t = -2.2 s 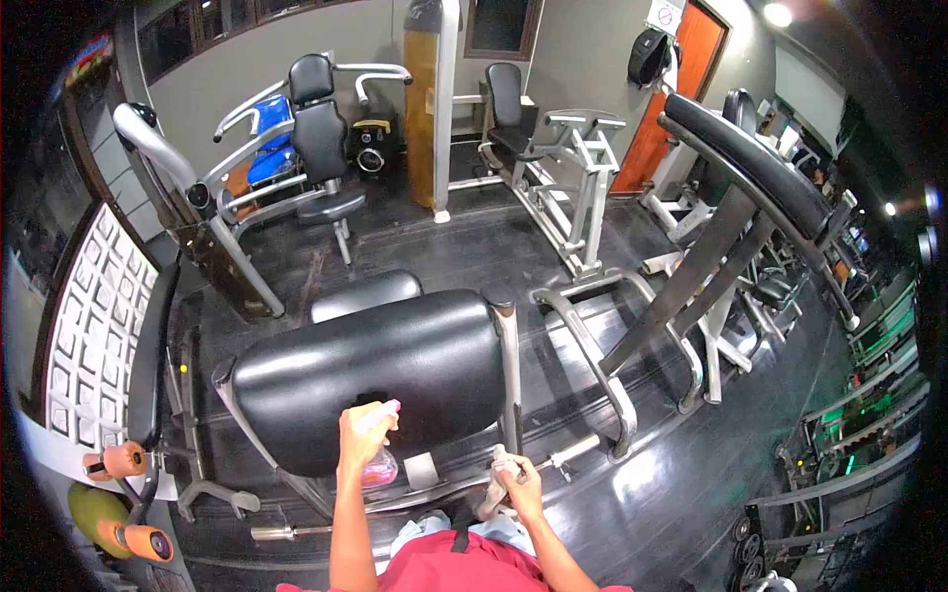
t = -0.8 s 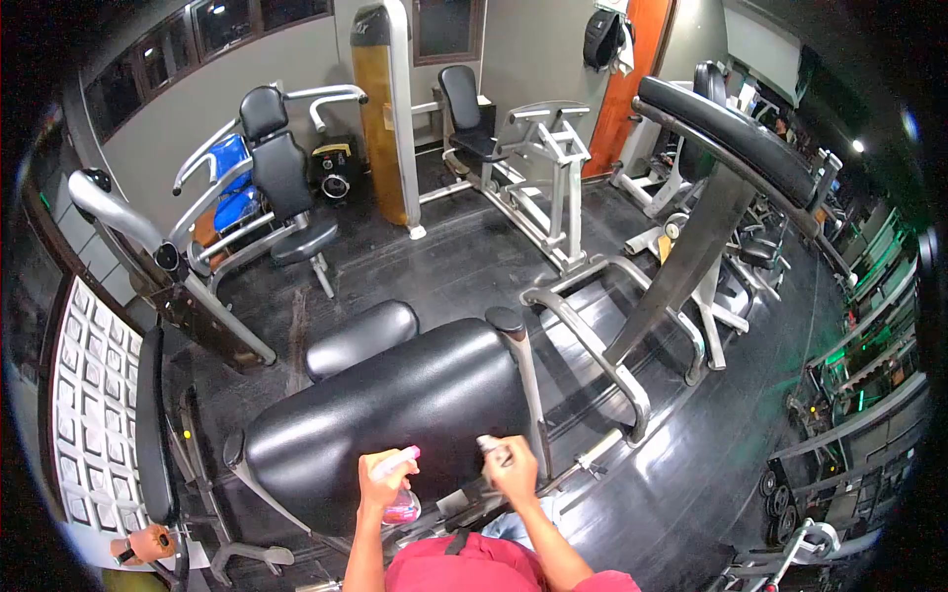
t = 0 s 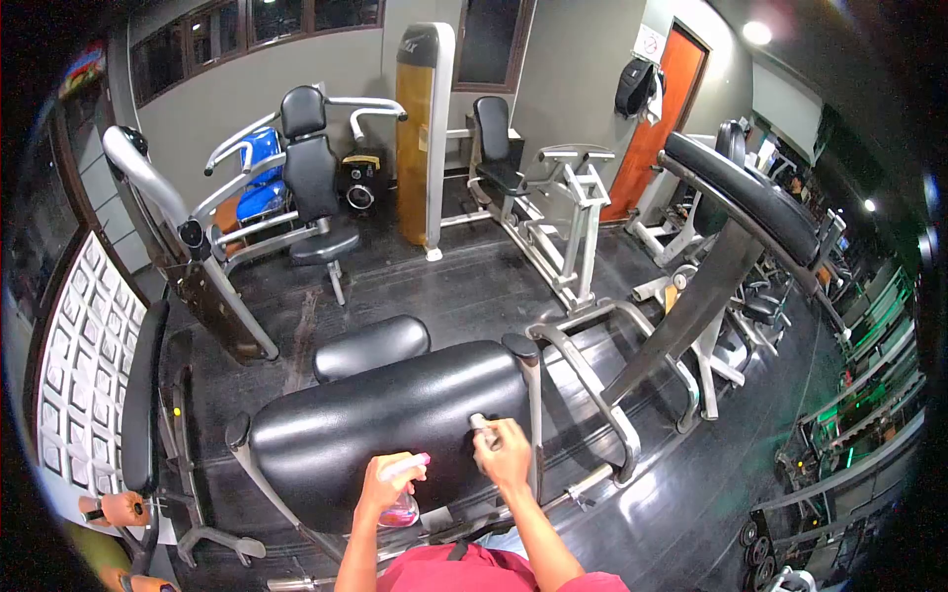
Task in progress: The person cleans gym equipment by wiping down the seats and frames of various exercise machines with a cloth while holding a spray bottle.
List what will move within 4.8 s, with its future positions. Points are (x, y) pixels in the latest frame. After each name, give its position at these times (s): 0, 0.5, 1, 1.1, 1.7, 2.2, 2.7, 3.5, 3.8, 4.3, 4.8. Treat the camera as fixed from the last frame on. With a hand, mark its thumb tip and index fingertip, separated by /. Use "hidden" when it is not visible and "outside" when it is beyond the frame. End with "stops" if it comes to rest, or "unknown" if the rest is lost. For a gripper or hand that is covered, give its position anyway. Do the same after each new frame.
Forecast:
clear spray bottle with pink nozzle: (400, 496) (388, 459) (385, 442) (385, 441) (384, 439) (384, 437) (381, 432) (376, 427) (377, 427) (380, 436) (404, 432)
beige cleaning cloth: (483, 431) (484, 411) (487, 406) (453, 405) (444, 412) (431, 368) (454, 376) (483, 365) (452, 378) (468, 371) (504, 470)
left hand: (420, 467)/(424, 467) (405, 419)/(406, 418) (389, 376)/(401, 379) (386, 376)/(400, 379) (380, 378)/(396, 380) (376, 380)/(393, 380) (372, 378)/(391, 392) (371, 383)/(386, 402) (372, 382)/(387, 401) (370, 378)/(388, 384) (419, 361)/(421, 381)
right hand: (482, 431)/(489, 425) (484, 414)/(488, 406) (485, 406)/(488, 398) (451, 406)/(455, 394) (432, 392)/(438, 385) (430, 368)/(431, 360) (429, 361)/(433, 356) (444, 353)/(450, 344) (417, 361)/(428, 353) (448, 354)/(454, 348) (509, 422)/(505, 413)

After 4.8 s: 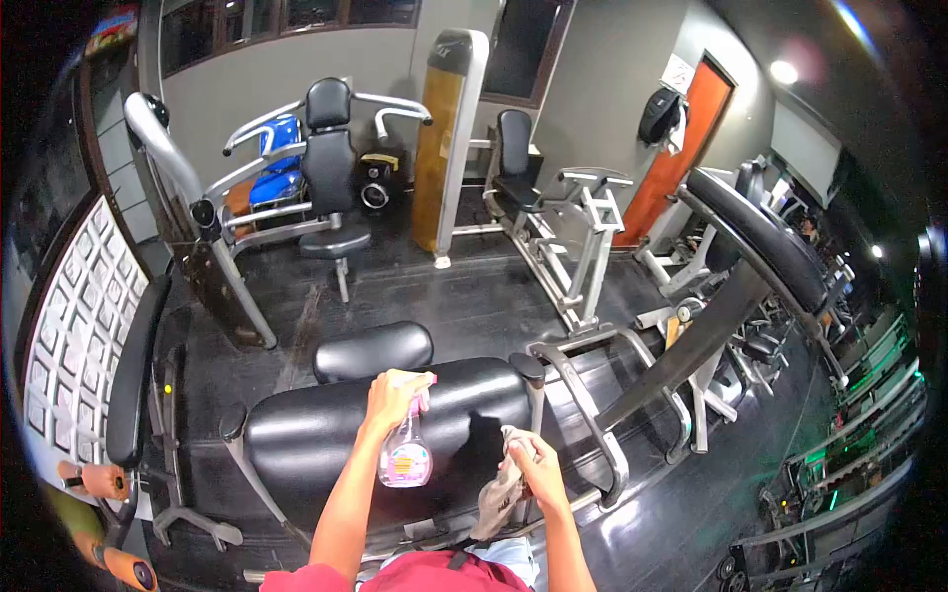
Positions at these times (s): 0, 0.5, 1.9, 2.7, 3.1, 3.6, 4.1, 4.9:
clear spray bottle with pink nozzle: (404, 443) (433, 429) (427, 422) (427, 426) stops
beige cleaning cloth: (501, 488) (518, 497) (511, 380) (518, 380) (511, 384) (501, 400) (539, 395) (482, 404)
left hand: (428, 373)/(426, 392) (448, 358)/(448, 380) (418, 365)/(435, 390) (418, 365)/(434, 388) (417, 366)/(435, 386) (421, 368)/(436, 385) (419, 364)/(433, 382) (417, 364)/(439, 372)
right hand: (511, 442)/(507, 433) (535, 459)/(534, 448) (496, 355)/(502, 353) (462, 371)/(462, 373) (501, 364)/(507, 364) (496, 384)/(502, 378) (498, 366)/(507, 360) (479, 407)/(486, 394)

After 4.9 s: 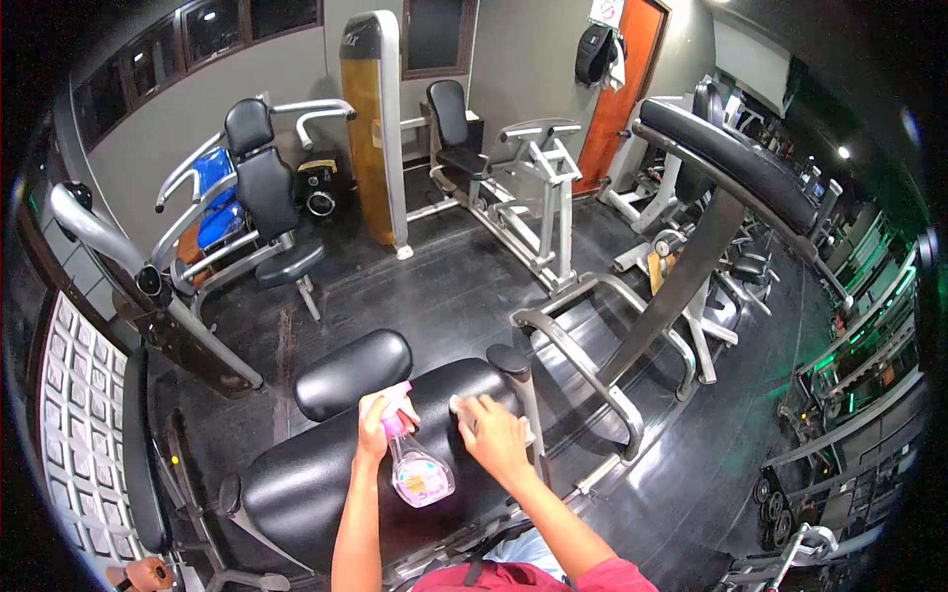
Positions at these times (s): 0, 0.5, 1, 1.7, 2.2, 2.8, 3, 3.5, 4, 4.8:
clear spray bottle with pink nozzle: (415, 459) (421, 464) (436, 482) (438, 485) (440, 488) (441, 487) (439, 487) (454, 506) (461, 513) (462, 512)
beige cleaning cloth: (467, 414) (507, 409) (508, 436) (511, 434) (520, 446) (520, 461) (522, 453) (523, 475) (500, 490) (505, 503)
left hand: (386, 390)/(412, 390) (406, 392)/(425, 397) (440, 432)/(441, 419) (432, 436)/(435, 435) (434, 443)/(443, 430) (440, 437)/(446, 427) (438, 437)/(444, 424) (470, 465)/(468, 462) (475, 476)/(470, 468) (475, 479)/(462, 471)
right hand: (464, 419)/(468, 403) (510, 383)/(515, 373) (512, 423)/(518, 417) (511, 416)/(516, 407) (520, 431)/(524, 423) (518, 452)/(524, 444) (526, 437)/(531, 433) (528, 455)/(530, 450) (500, 489)/(504, 480) (513, 474)/(515, 468)

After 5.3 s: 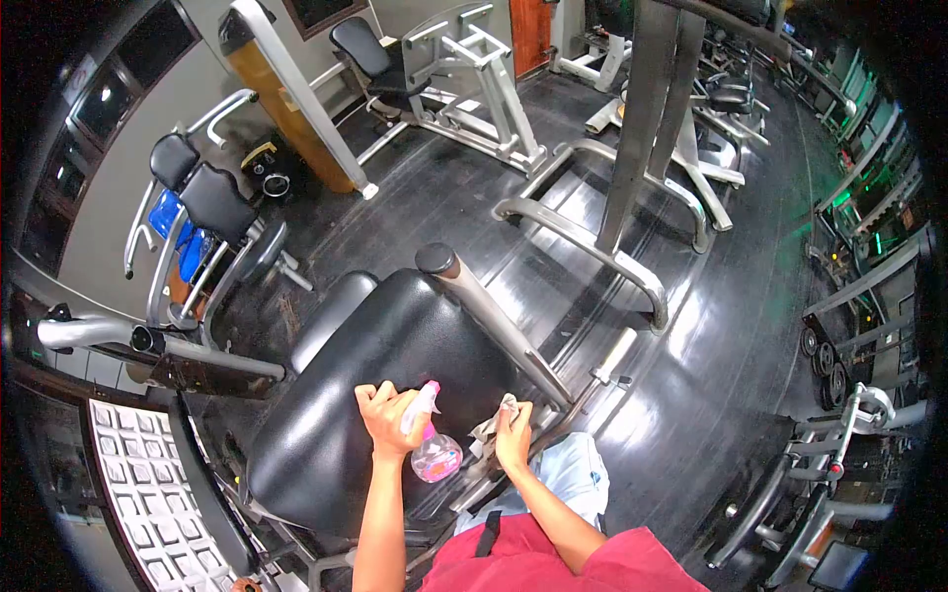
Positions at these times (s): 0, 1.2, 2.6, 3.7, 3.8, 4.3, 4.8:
clear spray bottle with pink nozzle: (432, 445) (434, 446) (429, 447) (465, 375) (471, 348) (456, 347) (441, 344)
beige cleaning cloth: (493, 425) (501, 421) (465, 318) (563, 349) (567, 332) (552, 281) (449, 261)
left hand: (433, 404)/(425, 396) (432, 404)/(421, 400) (439, 402)/(430, 396) (443, 343)/(445, 333) (431, 310)/(434, 296) (412, 273)/(422, 292) (401, 303)/(427, 299)
right hand: (507, 398)/(513, 402) (516, 384)/(512, 382) (450, 275)/(454, 271) (554, 311)/(540, 310) (559, 292)/(544, 292) (529, 249)/(518, 255) (430, 260)/(424, 263)

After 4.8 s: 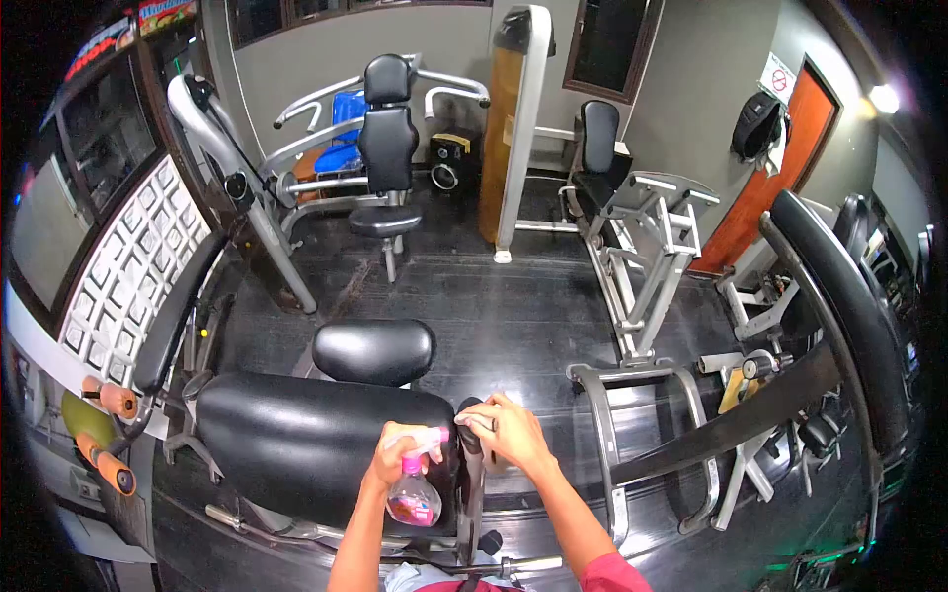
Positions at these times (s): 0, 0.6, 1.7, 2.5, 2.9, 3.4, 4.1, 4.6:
clear spray bottle with pink nozzle: (413, 485) (408, 482) (413, 499) (378, 527) (375, 521) (376, 522) (379, 567) (395, 575)
beige cleaning cloth: (481, 432) (478, 448) (471, 488) (467, 493) (469, 513) (478, 492) (443, 589) outside
left hand: (416, 436)/(438, 445) (412, 432)/(435, 447) (421, 453)/(440, 454) (417, 504)/(416, 510) (405, 497)/(414, 508) (408, 495)/(416, 507) (426, 540)/(415, 544) (428, 539)/(420, 549)
right hand: (469, 420)/(464, 414) (468, 431)/(471, 422) (471, 490)/(465, 472) (471, 495)/(469, 481) (471, 515)/(468, 502) (482, 491)/(486, 477) (461, 590)/(473, 572) outside

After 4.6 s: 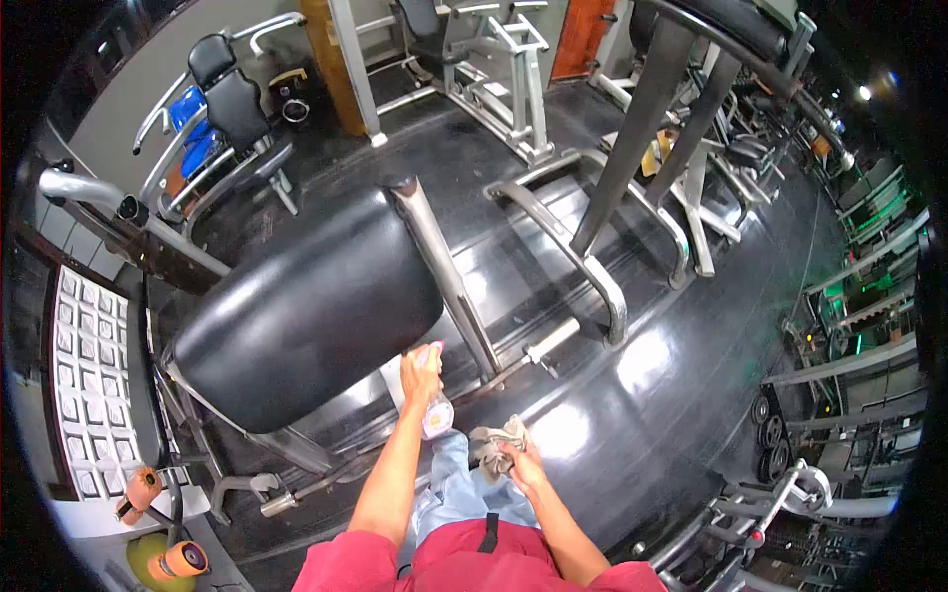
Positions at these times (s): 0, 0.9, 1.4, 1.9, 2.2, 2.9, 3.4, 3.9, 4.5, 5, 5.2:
clear spray bottle with pink nozzle: (436, 406) (408, 359) (410, 334) (411, 328) stops
beige cleaning cloth: (499, 447) (507, 455) (468, 378) (460, 362) (452, 338) (441, 349) (442, 338) (447, 353) (453, 369) (459, 367) (474, 375)
left hand: (438, 341)/(439, 362) (416, 301)/(426, 308) (420, 297)/(407, 288) (417, 300)/(400, 290) stops
right hand: (499, 443)/(510, 419) (520, 437)/(513, 432) (484, 358)/(472, 358) (476, 345)/(460, 341) (461, 318)/(446, 314) (449, 331)/(439, 324) (446, 326)/(435, 319) (459, 338)/(448, 332) (483, 351)/(471, 343) (490, 359)/(480, 350) (487, 358)/(479, 350)

